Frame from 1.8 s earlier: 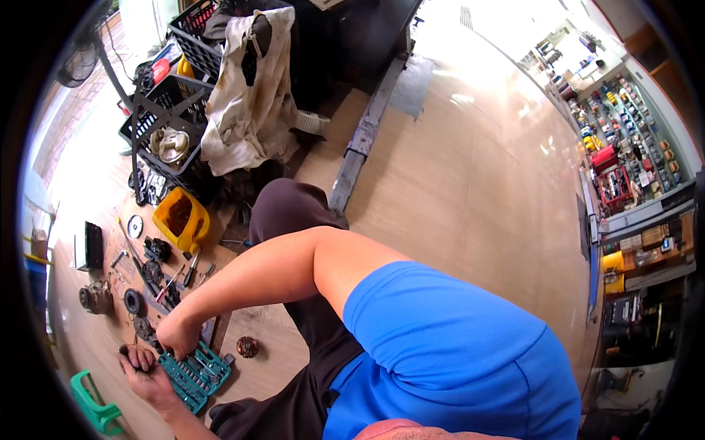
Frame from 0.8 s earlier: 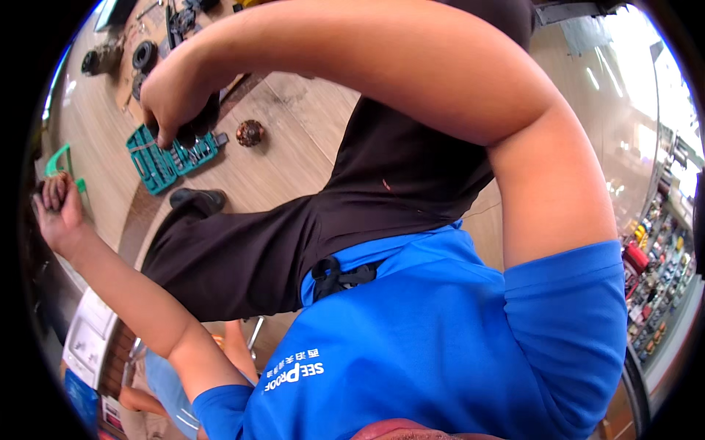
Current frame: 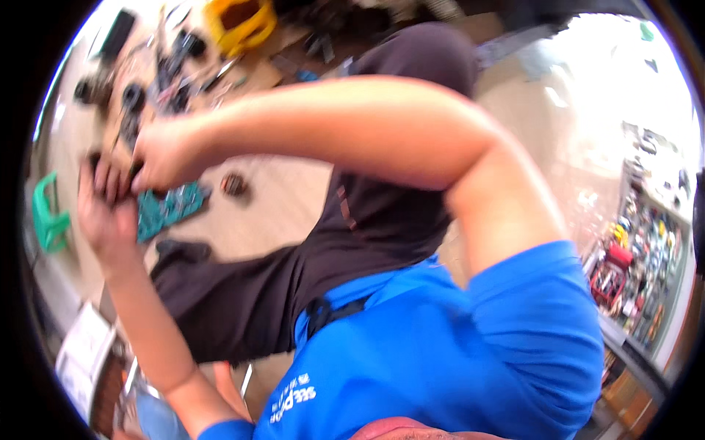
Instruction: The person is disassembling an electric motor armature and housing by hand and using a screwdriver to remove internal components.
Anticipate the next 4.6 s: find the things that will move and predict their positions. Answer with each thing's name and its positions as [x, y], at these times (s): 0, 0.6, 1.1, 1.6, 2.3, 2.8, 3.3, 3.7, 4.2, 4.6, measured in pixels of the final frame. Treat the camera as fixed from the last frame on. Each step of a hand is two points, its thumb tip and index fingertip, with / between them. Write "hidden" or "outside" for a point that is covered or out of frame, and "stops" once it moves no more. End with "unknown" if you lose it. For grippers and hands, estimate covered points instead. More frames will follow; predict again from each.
thin copper wire bundle: [117, 176] [138, 157] [145, 154] [118, 158] [79, 203] [51, 272] [74, 234] [95, 180] [155, 156] [112, 162]
left hand: [82, 161]/[91, 171] [131, 158]/[145, 153] [148, 153]/[150, 149] [118, 161]/[115, 143] [62, 181]/[69, 185] unknown
right hand: [139, 200]/[149, 185] [150, 148]/[158, 138] [157, 142]/[162, 137] [131, 161]/[131, 159] [140, 198]/[148, 183] [150, 182]/[165, 176] [174, 191]/[161, 166] [139, 190]/[144, 177] [149, 154]/[162, 137] [126, 170]/[131, 164]

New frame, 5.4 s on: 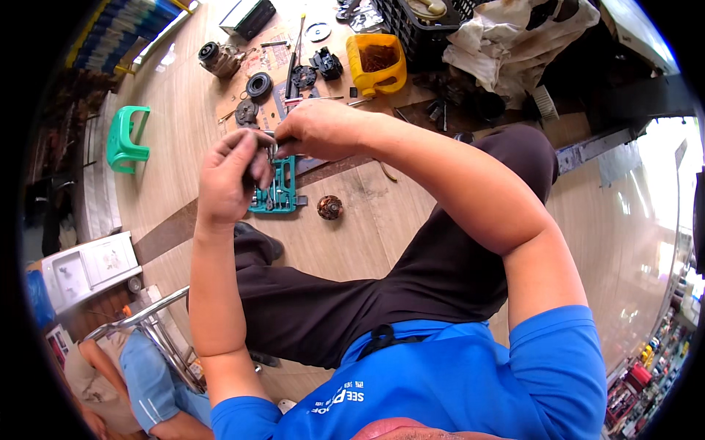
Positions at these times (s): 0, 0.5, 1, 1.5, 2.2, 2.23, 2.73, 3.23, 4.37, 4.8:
thin copper wire bundle: [266, 141] [267, 132] [253, 139] [271, 133] [279, 128] [277, 127] [279, 123] [281, 118] [289, 126] [282, 112]
left hand: [251, 138]/[270, 141] [268, 136]/[275, 135] [229, 127]/[241, 115] [258, 132]/[275, 127] [270, 131]/[283, 130] [270, 131]/[282, 130] [270, 128]/[277, 126] [293, 142]/[280, 119] [298, 139]/[304, 129] [293, 131]/[299, 119]
right hand: [281, 159]/[288, 150] [276, 131]/[288, 128] [272, 162]/[271, 158] [277, 128]/[253, 122] [285, 127]/[279, 119] [284, 127]/[278, 121] [286, 125]/[287, 125] [286, 116]/[287, 119] [284, 112]/[278, 121] [279, 104]/[284, 118]

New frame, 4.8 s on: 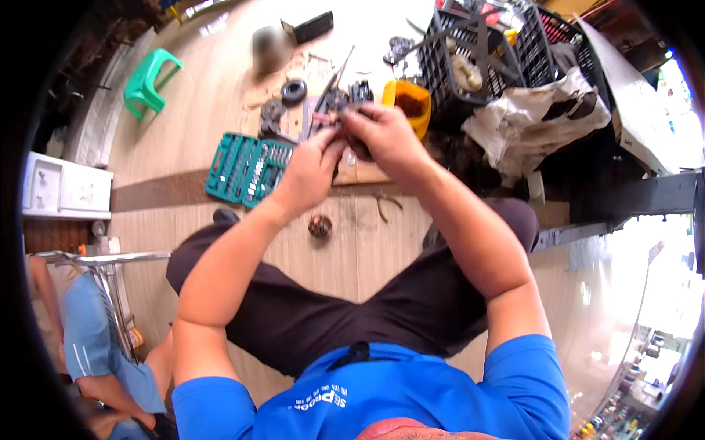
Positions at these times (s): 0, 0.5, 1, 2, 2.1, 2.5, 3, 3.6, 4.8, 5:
left hand: [343, 143]/[348, 135] [341, 133]/[347, 136] [342, 136]/[347, 137] [349, 141]/[355, 148] [351, 138]/[357, 145] [348, 137]/[347, 131] [345, 144]/[339, 138] [343, 143]/[338, 148] [328, 147]/[350, 157] [333, 150]/[349, 164]
right hand: [344, 115]/[341, 129] [340, 104]/[336, 118] [344, 99]/[341, 117] [346, 103]/[337, 112] [349, 99]/[341, 113] [356, 94]/[354, 113] [351, 105]/[348, 116] [350, 105]/[345, 122] [345, 103]/[342, 124] [344, 106]/[343, 127]

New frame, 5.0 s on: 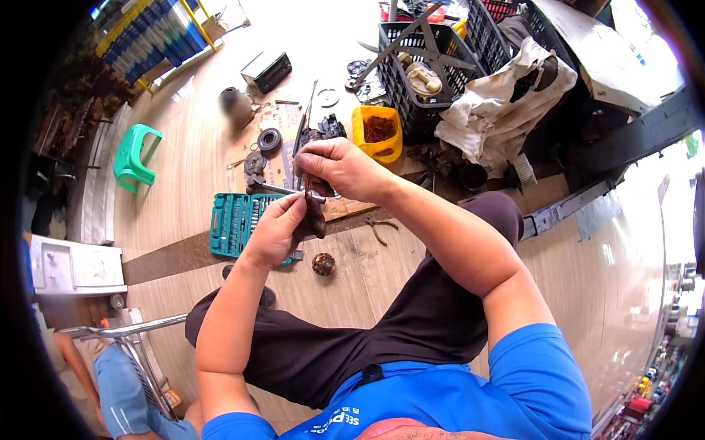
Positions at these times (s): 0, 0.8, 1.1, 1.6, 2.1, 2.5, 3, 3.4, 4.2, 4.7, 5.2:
thin copper wire bundle: [305, 184] [303, 185] [295, 167] [306, 178] [295, 185] [297, 174] [264, 172] [264, 174] [293, 177] [291, 176] [284, 175]
left hand: [302, 197]/[320, 206] [306, 190]/[307, 193] [292, 184]/[290, 190] [305, 192]/[302, 192] [305, 196]/[311, 189] [299, 183]/[303, 176] [267, 170]/[269, 165] [275, 175]/[269, 161] [286, 186]/[286, 178] [287, 186]/[288, 181] [276, 178]/[290, 181]
right hand: [298, 157]/[303, 176] [297, 162]/[297, 176] [312, 138]/[310, 162] [305, 160]/[319, 171] [295, 183]/[306, 184] [296, 166]/[302, 177] [295, 178]/[292, 187] [292, 180]/[295, 188] [297, 170]/[299, 182] [298, 175]/[303, 179] [297, 169]/[299, 185]

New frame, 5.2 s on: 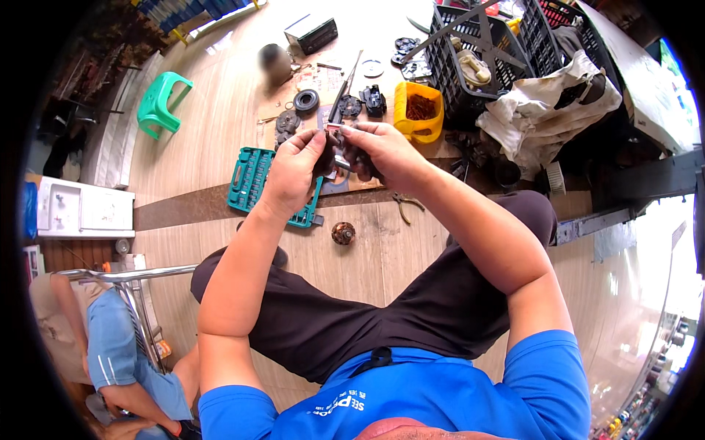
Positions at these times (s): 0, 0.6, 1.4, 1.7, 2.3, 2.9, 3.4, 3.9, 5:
thin copper wire bundle: [329, 132] [326, 135] [312, 144] [318, 139] [327, 134] [325, 138] [342, 143] [338, 155] [366, 167]
left hand: [321, 134]/[334, 139] [315, 127]/[332, 126] [291, 121]/[316, 113] [303, 119]/[320, 129] [322, 123]/[336, 124] [321, 125]/[333, 136] [334, 153]/[337, 135] [333, 163]/[325, 163] [359, 176]/[358, 173]
right hand: [344, 128]/[343, 145] [331, 137]/[334, 172] [328, 145]/[319, 164] [330, 147]/[323, 159] [331, 157]/[331, 164] [327, 157]/[325, 167] [344, 155]/[355, 156] [346, 166]/[360, 161] [383, 177]/[387, 175]

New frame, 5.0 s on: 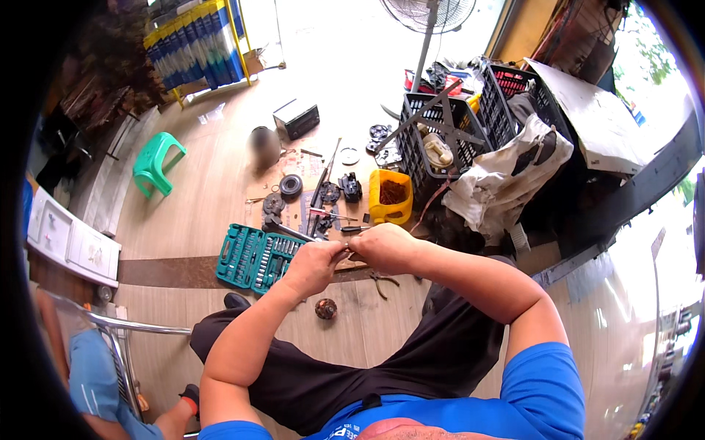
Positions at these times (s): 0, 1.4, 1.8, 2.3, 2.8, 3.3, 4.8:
thin copper wire bundle: [349, 249] [333, 253] [331, 258] [329, 261] [330, 256] [329, 254] [332, 250]
left hand: [344, 256]/[343, 253] [328, 259]/[327, 256] [328, 265]/[327, 267] [328, 271]/[329, 268] [328, 266]/[330, 261] [327, 261]/[329, 258] [329, 258]/[332, 257]
right hand: [363, 256]/[367, 255] [355, 255]/[354, 254] [351, 256]/[351, 256] [345, 267]/[347, 265] [346, 259]/[348, 259] [348, 258]/[348, 257] [345, 255]/[345, 251]

